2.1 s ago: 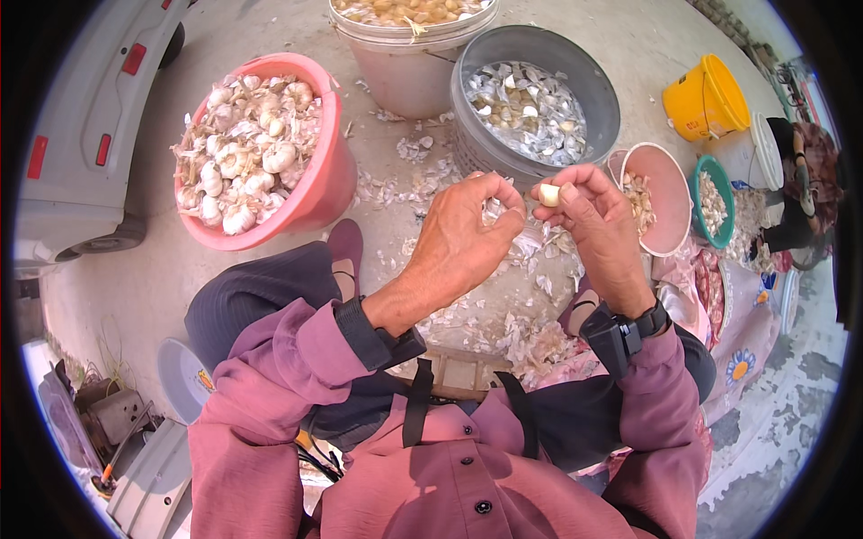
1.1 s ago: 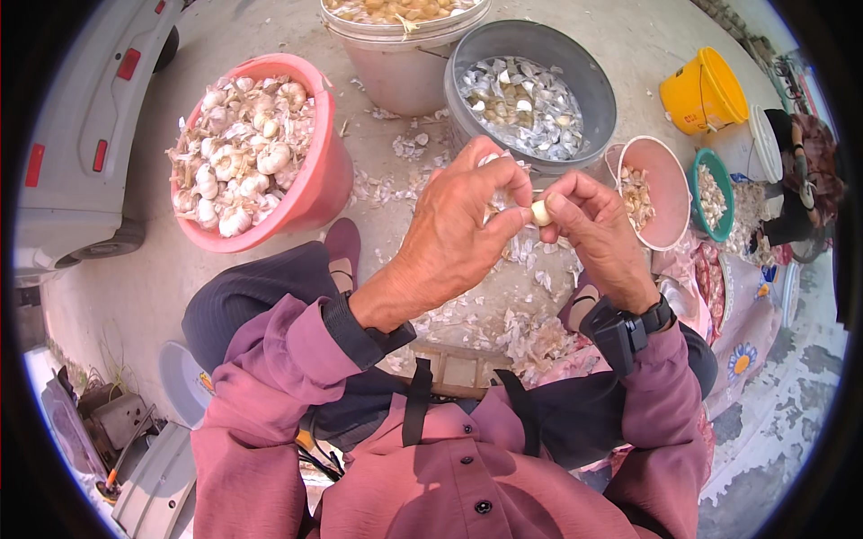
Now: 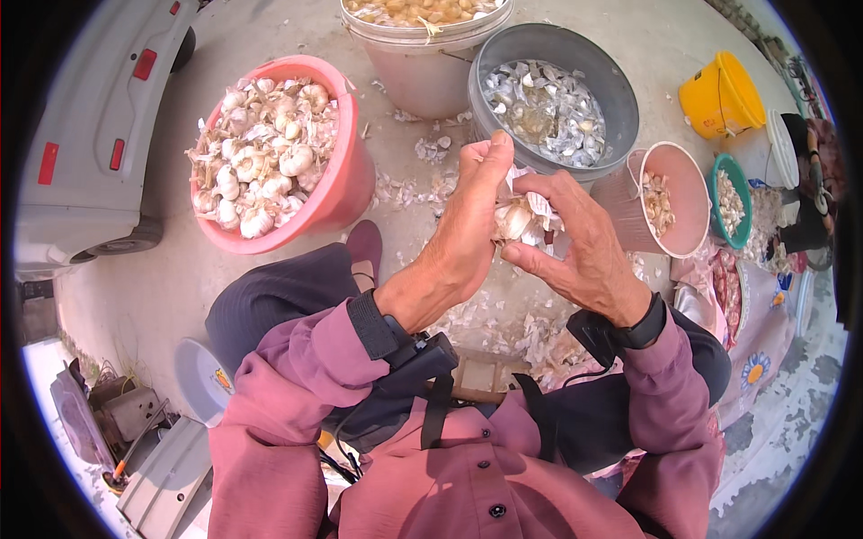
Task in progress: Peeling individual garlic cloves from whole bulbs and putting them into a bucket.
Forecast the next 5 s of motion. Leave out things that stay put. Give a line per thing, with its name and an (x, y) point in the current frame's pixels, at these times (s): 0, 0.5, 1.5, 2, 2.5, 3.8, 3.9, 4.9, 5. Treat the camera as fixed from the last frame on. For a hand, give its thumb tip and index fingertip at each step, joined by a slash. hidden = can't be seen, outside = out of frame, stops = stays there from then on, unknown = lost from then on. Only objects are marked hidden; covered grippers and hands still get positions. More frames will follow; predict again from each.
partly peeled garlic bulb: (520, 218) (552, 205) (551, 200) (554, 213) (554, 196) (528, 210) (524, 205) (548, 229) (549, 232)
left hand: (503, 143)/(517, 146) (562, 232)/(570, 176) (565, 220)/(557, 175) (561, 233)/(561, 189) (557, 210)/(545, 167) (545, 227)/(532, 185) (544, 224)/(529, 187) (545, 209)/(536, 200) (550, 217)/(537, 204)
right hand: (521, 231)/(532, 178) (572, 195)/(572, 184) (603, 178)/(579, 179) (567, 199)/(564, 205) (592, 180)/(565, 188) (564, 216)/(563, 207) (562, 214)/(560, 206) (580, 183)/(549, 207) (579, 183)/(552, 212)

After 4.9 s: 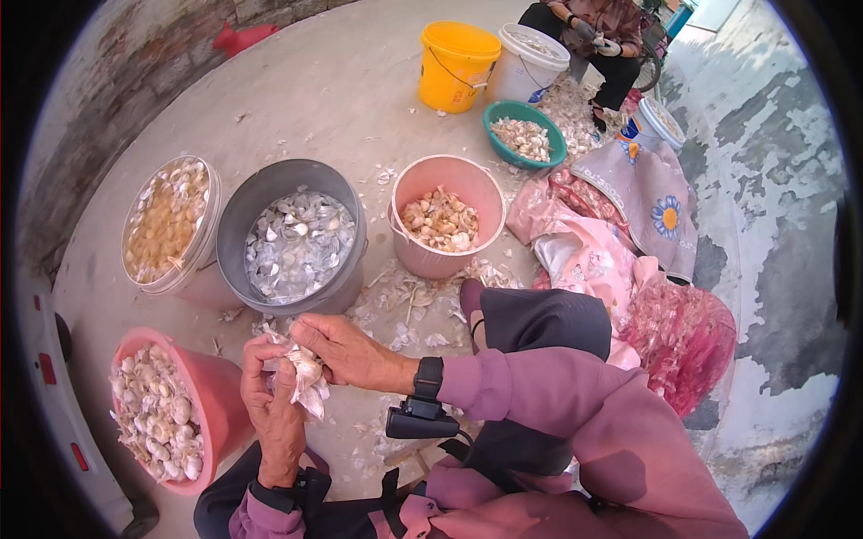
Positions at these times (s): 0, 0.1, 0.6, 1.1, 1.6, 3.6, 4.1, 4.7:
partly peeled garlic bulb: (305, 369) (305, 371) (309, 364) (297, 380) (307, 378) (299, 363) (291, 353) (289, 350)
left hand: (286, 363)/(285, 356) (288, 369)/(286, 359) (303, 358)/(294, 344) (288, 367)/(288, 358) (288, 362)/(284, 348) (286, 350)/(281, 357) (280, 348)/(277, 349) (267, 343)/(270, 345)
right hand: (292, 325)/(298, 351) (297, 321)/(302, 353) (303, 321)/(314, 338) (296, 379)/(304, 363) (303, 363)/(307, 361) (358, 249)/(353, 248) (295, 347)/(305, 345) (290, 319)/(285, 331)

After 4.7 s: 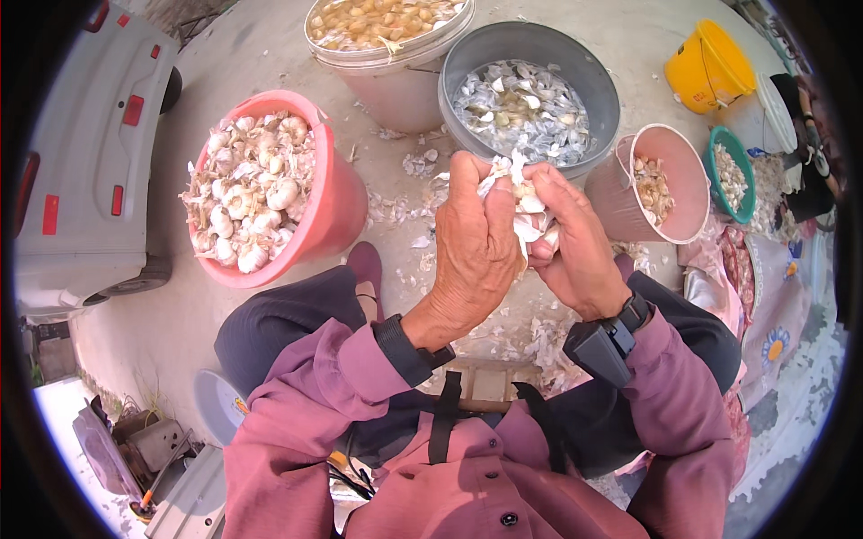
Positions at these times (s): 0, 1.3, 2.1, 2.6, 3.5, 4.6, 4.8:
partly peeled garlic bulb: (523, 205) (507, 204) (534, 226) (525, 219) (496, 223) hidden hidden
pale garlic clove: hidden (621, 202) (593, 220) (584, 245) (610, 221) hidden hidden
left hand: (509, 181)/(502, 185) (519, 212)/(527, 178) (536, 244)/(537, 216) (536, 232)/(534, 216) (509, 232)/(513, 219) (403, 224)/(404, 203) (277, 197)/(279, 177)
right hand: (548, 176)/(528, 183) (576, 199)/(583, 207) (560, 212)/(566, 212) (561, 233)/(564, 222) (576, 214)/(574, 225) (650, 52)/(616, 51) (625, 95)/(584, 84)

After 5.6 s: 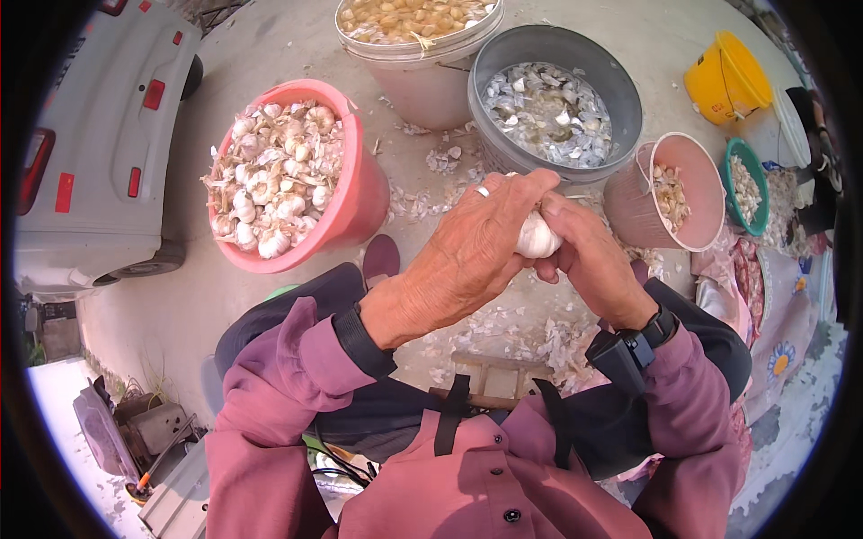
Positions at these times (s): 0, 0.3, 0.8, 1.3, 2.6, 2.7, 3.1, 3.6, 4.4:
large white garlic bulb: (535, 233) (549, 264) (523, 215) (189, 116) (441, 158) (487, 161) (558, 189) (557, 224) (548, 251)
left hand: (521, 247)/(555, 181) (534, 275)/(570, 219) (574, 252)/(529, 169) (137, 147)/(187, 65) (480, 197)/(450, 114) (526, 205)/(500, 118) (582, 223)/(563, 144) (564, 263)/(576, 197) (569, 289)/(566, 229)
right hand: (551, 201)/(519, 219) (588, 232)/(532, 227) (591, 188)/(536, 199) (512, 264)/(511, 271) (491, 213)/(488, 224) (534, 225)/(524, 234) (586, 227)/(575, 215) (585, 230)/(580, 231) (564, 231)/(540, 267)

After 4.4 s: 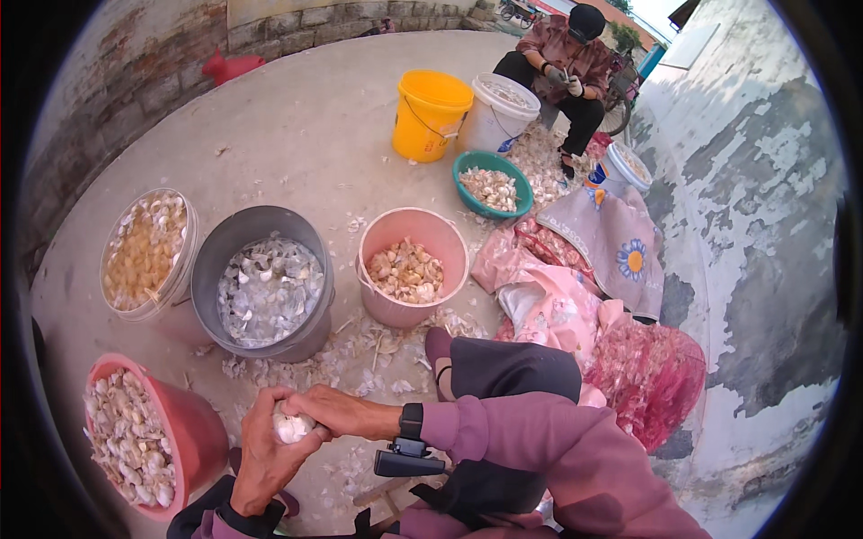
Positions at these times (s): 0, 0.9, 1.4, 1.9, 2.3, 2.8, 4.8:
large white garlic bulb: (293, 422) (302, 430) (289, 440) (268, 423) (279, 428) (280, 393) (289, 403)
left hand: (325, 436)/(294, 399) (336, 442)/(302, 413) (325, 452)/(295, 427) (291, 421)/(269, 405) (260, 385)/(277, 397) (289, 400)/(276, 385) (295, 408)/(283, 390)
right hand: (290, 404)/(304, 431) (296, 416)/(319, 437) (303, 429)/(318, 446) (281, 403)/(289, 418) (302, 343)/(289, 351) (293, 392)/(291, 377) (319, 387)/(318, 379)

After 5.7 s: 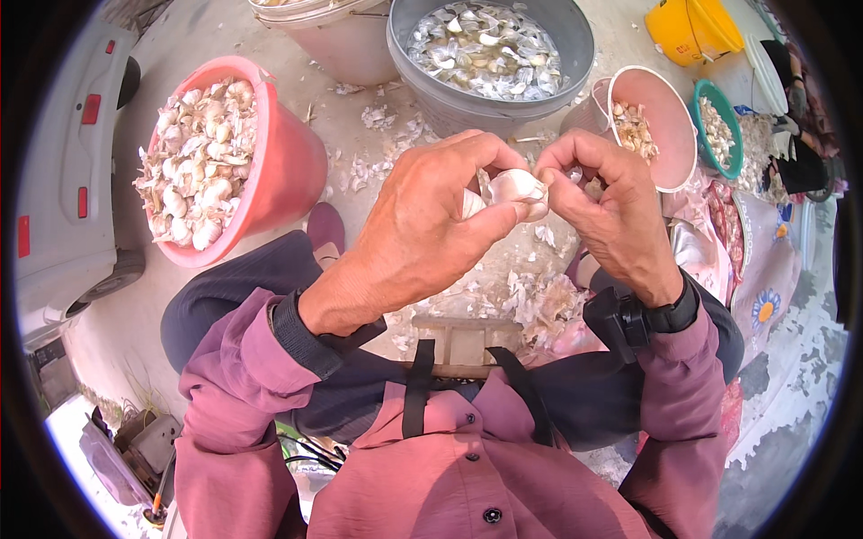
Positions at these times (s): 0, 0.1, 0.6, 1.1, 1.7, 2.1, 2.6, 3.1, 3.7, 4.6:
large white garlic bulb: (512, 194) (514, 192) (511, 201) (513, 206) (499, 165) (507, 194) (503, 184) (476, 164) (507, 174) hidden
pinkish garlic cloves: hidden hidden hidden hidden hidden hidden (543, 196) (585, 203) hidden hidden
left hand: (519, 208)/(515, 180) (523, 209)/(518, 176) (525, 220)/(515, 189) (521, 221)/(530, 179) (519, 170)/(500, 145) (533, 206)/(512, 174) (525, 199)/(517, 163) (484, 125)/(489, 130) (517, 154)/(504, 154) (532, 449)/(585, 380)
right hand: (549, 180)/(549, 178) (549, 176)/(544, 174) (550, 197)/(542, 183) (549, 195)/(553, 190) (550, 193)/(566, 199) (521, 178)/(519, 207) (549, 136)/(526, 198) (576, 147)/(563, 192) (556, 160)/(540, 217) (513, 218)/(536, 250)

